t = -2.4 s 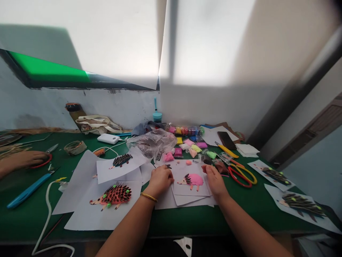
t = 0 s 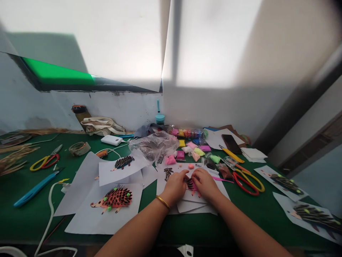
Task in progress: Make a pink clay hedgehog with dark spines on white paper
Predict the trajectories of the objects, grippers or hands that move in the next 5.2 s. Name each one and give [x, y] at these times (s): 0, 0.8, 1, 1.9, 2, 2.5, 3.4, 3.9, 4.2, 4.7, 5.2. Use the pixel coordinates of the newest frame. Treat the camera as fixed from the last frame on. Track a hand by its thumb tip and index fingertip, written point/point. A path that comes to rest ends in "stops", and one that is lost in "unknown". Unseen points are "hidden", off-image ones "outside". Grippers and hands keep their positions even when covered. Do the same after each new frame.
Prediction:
left hand: [183, 182]/[190, 172] [183, 183]/[189, 173] [183, 182]/[190, 172] [183, 182]/[190, 173] [183, 183]/[190, 173] [183, 182]/[189, 172] [183, 183]/[189, 173] [183, 183]/[189, 173] [184, 182]/[189, 171] [171, 169]/[175, 164] [171, 171]/[172, 172]
right hand: [194, 177]/[192, 180] [197, 178]/[192, 177] [199, 179]/[193, 179] [197, 180]/[191, 180] [197, 180]/[191, 179] [198, 180]/[191, 179] [197, 180]/[191, 180] [198, 180]/[191, 179] [202, 176]/[196, 169] stops

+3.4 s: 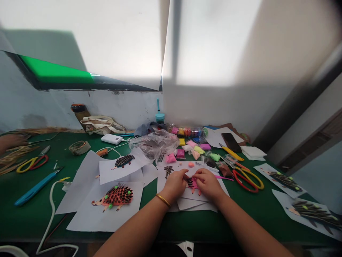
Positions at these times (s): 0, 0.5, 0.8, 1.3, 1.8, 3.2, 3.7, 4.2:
dark seed spine: hidden hidden hidden hidden hidden [180, 168] [192, 176] [194, 178]
left hand: [183, 181]/[189, 171] [183, 181]/[189, 171] [184, 180]/[189, 169] [172, 167]/[176, 162] [171, 169]/[172, 171] [182, 169]/[182, 165] [192, 182]/[191, 167] [194, 196]/[191, 169]
right hand: [197, 178]/[191, 178] [198, 178]/[191, 177] [202, 174]/[196, 167] [203, 173]/[197, 167] [202, 174]/[196, 168] [200, 173]/[195, 169] [196, 176]/[197, 178] [197, 178]/[195, 180]

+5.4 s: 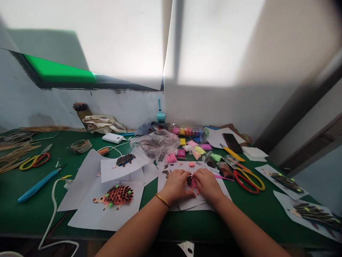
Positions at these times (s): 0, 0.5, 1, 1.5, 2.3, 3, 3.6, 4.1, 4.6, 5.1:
dark seed spine: hidden hidden hidden hidden hidden hidden hidden [179, 164] [191, 173] [194, 176]
left hand: [194, 197]/[191, 177] [194, 195]/[191, 176] [194, 196]/[191, 178] [194, 197]/[190, 178] [195, 197]/[192, 170] [170, 167]/[173, 167] [172, 164]/[174, 163] [177, 165]/[180, 164] [189, 173]/[190, 175] [193, 196]/[191, 167]
right hand: [195, 177]/[193, 178] [197, 177]/[195, 178] [196, 177]/[194, 178] [196, 176]/[194, 179] [212, 171]/[207, 169] [207, 173]/[202, 172] [207, 173]/[202, 173] [208, 173]/[203, 171] [192, 172]/[192, 174] [197, 176]/[196, 178]

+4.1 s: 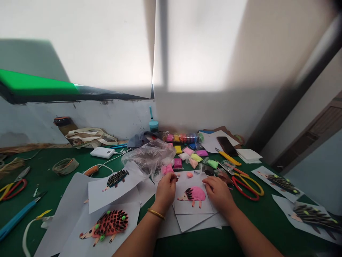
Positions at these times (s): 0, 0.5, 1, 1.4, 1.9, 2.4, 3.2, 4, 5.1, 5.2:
dark seed spine: [177, 178] [191, 189] [194, 190] [193, 191] [192, 192] [192, 192] hidden hidden hidden hidden
left hand: [175, 179]/[178, 179] [189, 189]/[190, 190] [195, 214]/[190, 180] [195, 214]/[190, 181] [195, 215]/[190, 181] [195, 214]/[190, 182] [195, 215]/[191, 185] stops
right hand: [208, 184]/[203, 182] [192, 188]/[193, 190] [197, 190]/[197, 192] [197, 191]/[195, 193] [197, 193]/[194, 195] [196, 191]/[195, 194] [199, 194]/[193, 194] stops

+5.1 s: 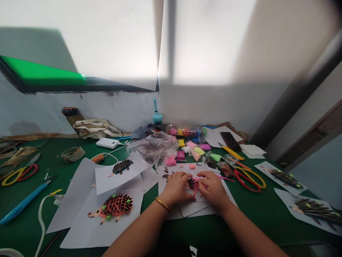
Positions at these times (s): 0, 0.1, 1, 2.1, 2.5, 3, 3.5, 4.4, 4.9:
dark seed spine: hidden hidden [181, 168] [197, 182] [195, 182] [194, 181] [195, 181] hidden hidden
left hand: [196, 202]/[193, 177] [197, 200]/[193, 177] [179, 171]/[180, 171] [193, 204]/[192, 172] unknown
right hand: [201, 183]/[196, 185] [201, 182]/[196, 183] [201, 179]/[197, 175] [200, 183]/[198, 183] stops

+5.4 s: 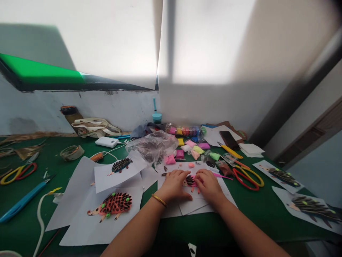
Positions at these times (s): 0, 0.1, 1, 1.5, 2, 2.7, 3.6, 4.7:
left hand: [192, 202]/[191, 172] [192, 202]/[191, 172] [164, 172]/[165, 171] [189, 177]/[193, 172] [192, 197]/[191, 168] [191, 198]/[190, 169] unknown

